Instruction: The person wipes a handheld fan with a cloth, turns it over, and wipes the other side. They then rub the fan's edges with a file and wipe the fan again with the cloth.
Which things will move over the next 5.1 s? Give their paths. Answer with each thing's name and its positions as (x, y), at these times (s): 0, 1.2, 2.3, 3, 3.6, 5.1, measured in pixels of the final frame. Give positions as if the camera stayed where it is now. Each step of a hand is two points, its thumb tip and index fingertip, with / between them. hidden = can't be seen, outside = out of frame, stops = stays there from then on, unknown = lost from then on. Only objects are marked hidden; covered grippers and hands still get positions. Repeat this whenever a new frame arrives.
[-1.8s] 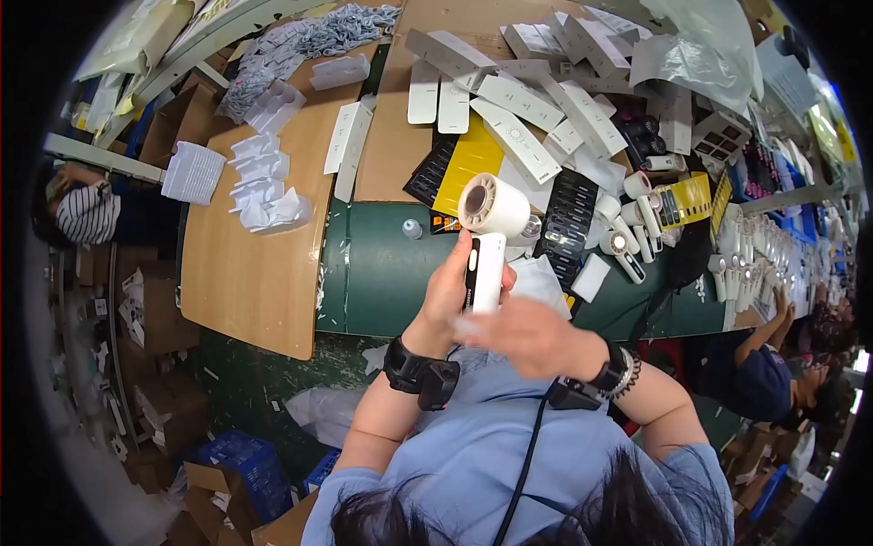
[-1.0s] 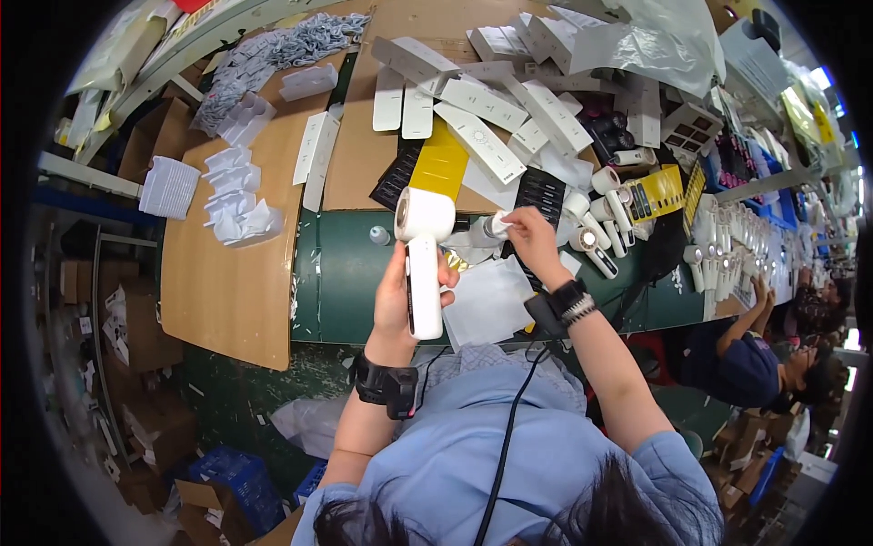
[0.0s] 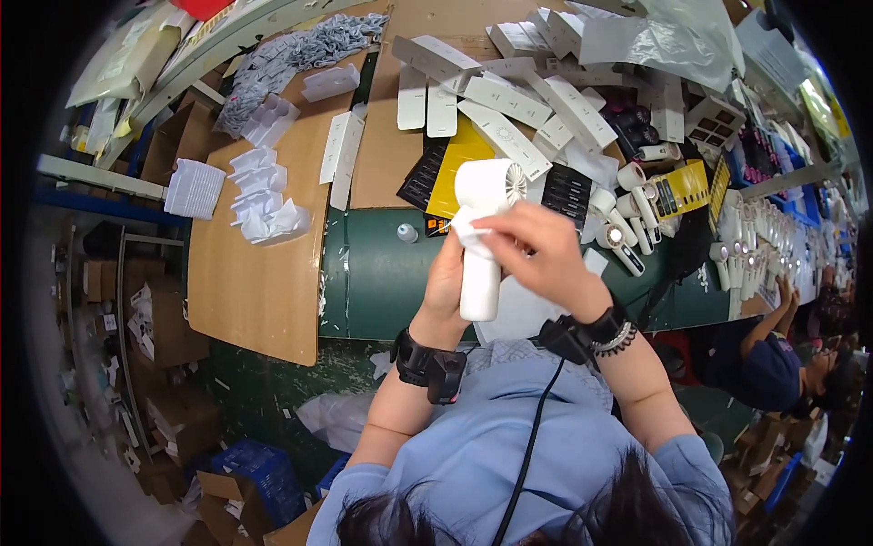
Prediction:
white handheld fan: (483, 246) (506, 219) (513, 227) (504, 227) (484, 223) (542, 283)
small white wiping cloth: (472, 229) (516, 219) (488, 328) (505, 206) (480, 334) (583, 293)
left hand: (452, 211)/(491, 212) (473, 196)/(523, 207) (494, 214)/(527, 211) (473, 190)/(531, 189) (461, 195)/(531, 199) (550, 313)/(570, 318)
right hand: (492, 240)/(481, 227) (518, 235)/(517, 225) (508, 309)/(507, 298) (520, 230)/(515, 220) (506, 336)/(503, 331) (582, 266)/(566, 216)

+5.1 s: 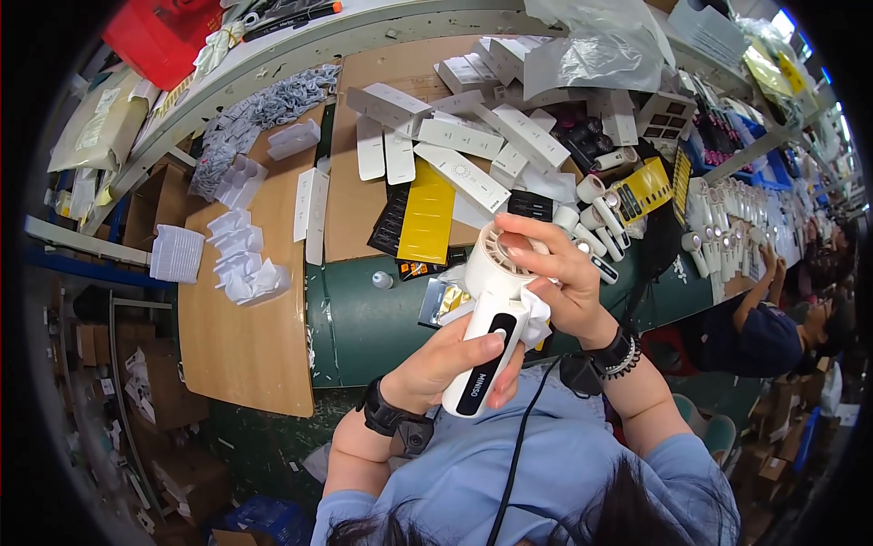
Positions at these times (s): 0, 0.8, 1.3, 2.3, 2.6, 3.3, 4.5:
white handheld fan: (496, 314) (497, 328) (511, 331) (475, 303) (490, 316) (497, 318) (519, 293)
small white wiping cloth: (536, 317) (529, 322) (532, 307) (537, 286) (524, 291) hidden (591, 273)
left hand: (504, 339)/(530, 340) (515, 351)/(520, 349) (515, 364)/(530, 361) (488, 338)/(500, 322) (507, 356)/(513, 331) (512, 354)/(513, 320) (529, 366)/(527, 337)
right hand: (532, 292)/(509, 250) (514, 278)/(490, 253) (577, 245)/(550, 253) (555, 288)/(557, 288) (513, 286)/(499, 281) (498, 277)/(471, 260) (619, 249)/(620, 222)

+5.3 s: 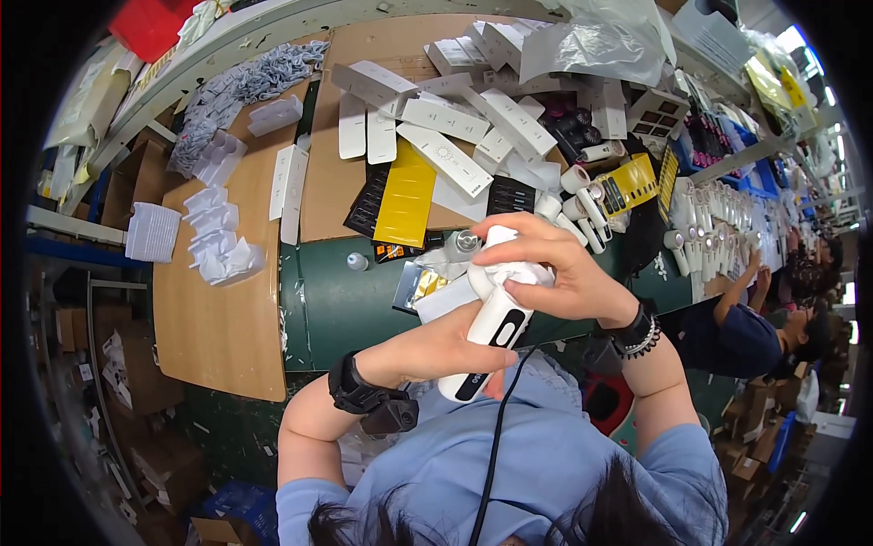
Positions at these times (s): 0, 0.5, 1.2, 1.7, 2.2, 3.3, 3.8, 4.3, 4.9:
white handheld fan: (499, 311) (495, 308) (494, 292) (484, 294) (467, 291) (497, 301) (503, 299) (498, 307) (500, 316)
small white wiping cloth: (513, 266) (526, 267) (502, 244) (547, 245) (508, 329) (492, 254) (507, 237) (495, 272) (500, 281)
left hand: (517, 357)/(517, 339) (501, 357)/(504, 333) (512, 339)/(511, 312) (493, 358)/(505, 311) (493, 348)/(498, 297) (484, 332)/(469, 260) (483, 337)/(473, 264) (484, 341)/(481, 274) (489, 342)/(489, 297)
right hand: (509, 282)/(489, 266) (516, 285)/(513, 274) (495, 248)/(490, 232) (545, 248)/(551, 223) (518, 328)/(501, 309) (508, 289)/(487, 274) (516, 268)/(497, 251) (512, 278)/(487, 270) (526, 281)/(504, 265)

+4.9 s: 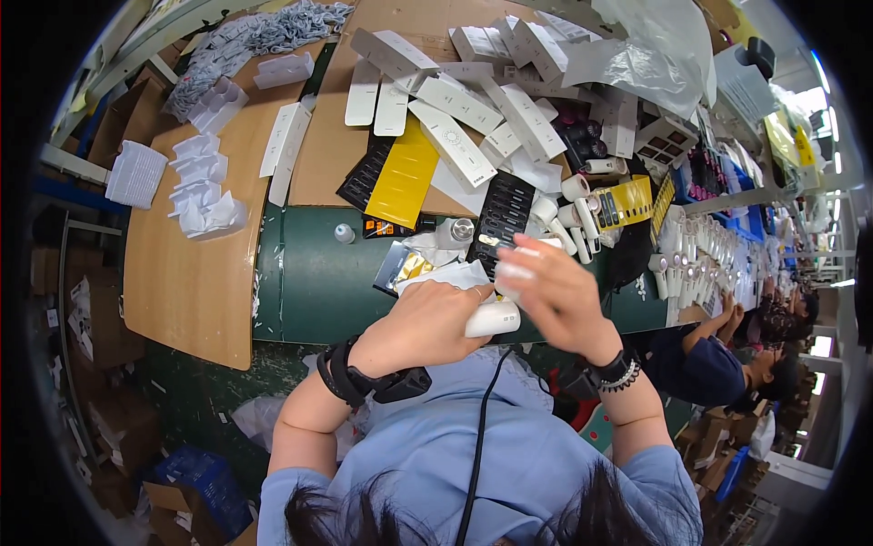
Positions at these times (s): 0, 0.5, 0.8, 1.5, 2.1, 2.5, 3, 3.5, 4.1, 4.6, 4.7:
white handheld fan: (498, 311) (507, 303) (514, 266) (467, 244) (442, 240) (425, 229) (429, 231) (437, 231) (465, 224) (451, 224) (449, 222)
small white wiping cloth: (510, 276) (518, 256) (571, 247) (505, 285) (497, 272) (501, 275) (507, 277) (512, 280) hidden hidden hidden
white sponge-like filing block: (538, 266) (538, 266) (538, 266) (538, 266) (538, 266) (538, 266) (538, 266) (537, 270) (583, 223) stops
left hand: (483, 336)/(488, 290) (468, 316)/(481, 279) (496, 278)/(476, 215) (471, 281)/(466, 231) (422, 238)/(445, 218) (400, 234)/(440, 210) (407, 236)/(450, 216) (462, 242)/(456, 219) (462, 226)/(465, 209) (459, 230)/(457, 201) (458, 229)/(459, 201)
right hand: (536, 280)/(514, 261) (548, 264)/(524, 253) (584, 280)/(565, 250) (525, 307)/(498, 270) (498, 278)/(488, 250) (503, 275)/(496, 259) (490, 274)/(500, 263) (524, 284)/(541, 274) (513, 306)/(511, 266) (517, 290)/(507, 270) (519, 290)/(509, 270)

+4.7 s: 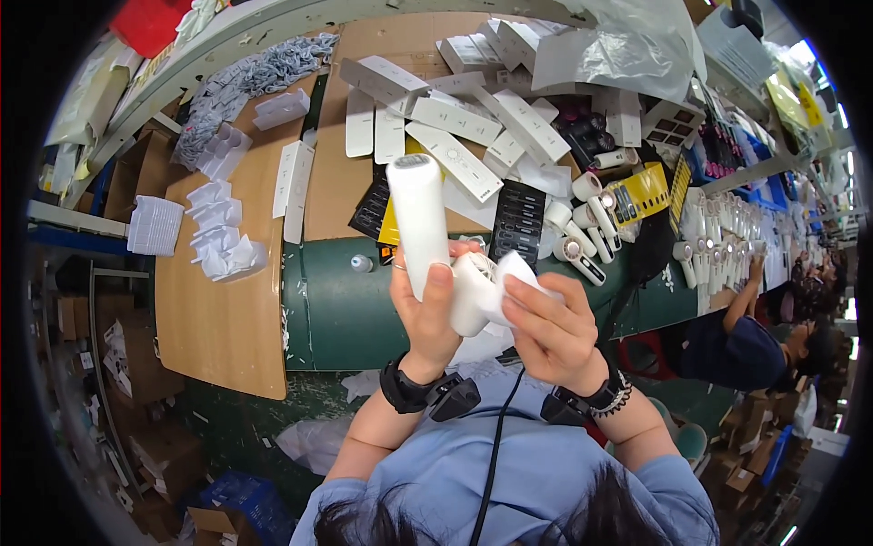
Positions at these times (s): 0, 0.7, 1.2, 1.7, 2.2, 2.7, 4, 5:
white handheld fan: (434, 262) (429, 256) (426, 267) (398, 267) (398, 275) (467, 353) (487, 363) (476, 379)
white sponge-like filing block: (516, 287) (497, 266) (508, 276) (498, 281) (486, 302) (647, 346) (832, 278) (785, 278)
left hand: (440, 270)/(445, 237) (434, 275)/(439, 233) (432, 280)/(444, 238) (382, 292)/(428, 244) (397, 308)/(420, 252) (533, 342)/(466, 328) (551, 371)/(483, 333) (539, 394)/(470, 360)
right hand: (518, 316)/(501, 301) (516, 312)/(500, 299) (521, 317)/(503, 302) (549, 312)/(537, 290) (535, 335)/(518, 311) (508, 303)/(514, 278) (520, 297)/(525, 294) (520, 310)/(525, 307)

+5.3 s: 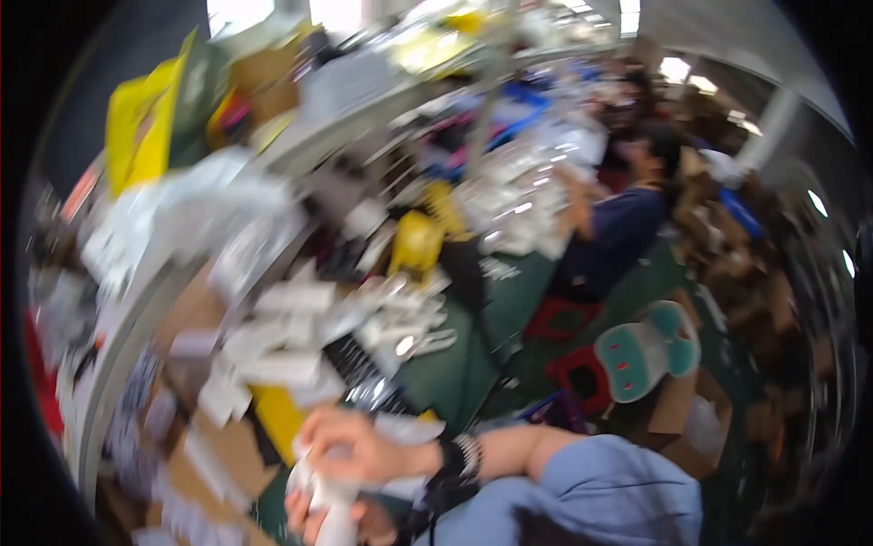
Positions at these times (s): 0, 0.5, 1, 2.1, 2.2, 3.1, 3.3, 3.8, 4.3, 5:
white handheld fan: (331, 512) (329, 511) (327, 510) (278, 529) (276, 525) outside outside outside (322, 538) (313, 526)
white sponge-like filing block: (314, 461) (312, 447) (323, 455) (346, 411) (342, 404) (311, 482) (323, 493) (315, 489) (308, 468) (316, 477)
left hand: (363, 510)/(311, 514) (353, 504)/(296, 490) (357, 496)/(318, 490) (283, 531)/(278, 523) (280, 528)/(276, 515) (320, 515)/(306, 539) (322, 513)/(308, 537) (334, 520)/outside (326, 506)/(306, 526) (325, 499)/(303, 514)
right hand: (319, 467)/(327, 464) (321, 455)/(335, 454) (334, 459)/(335, 454) (347, 414)/(345, 410) (342, 410)/(341, 405) (323, 493)/(316, 488) (330, 498)/(322, 496) (335, 499)/(326, 498) (331, 489)/(325, 486) (325, 482)/(322, 482)

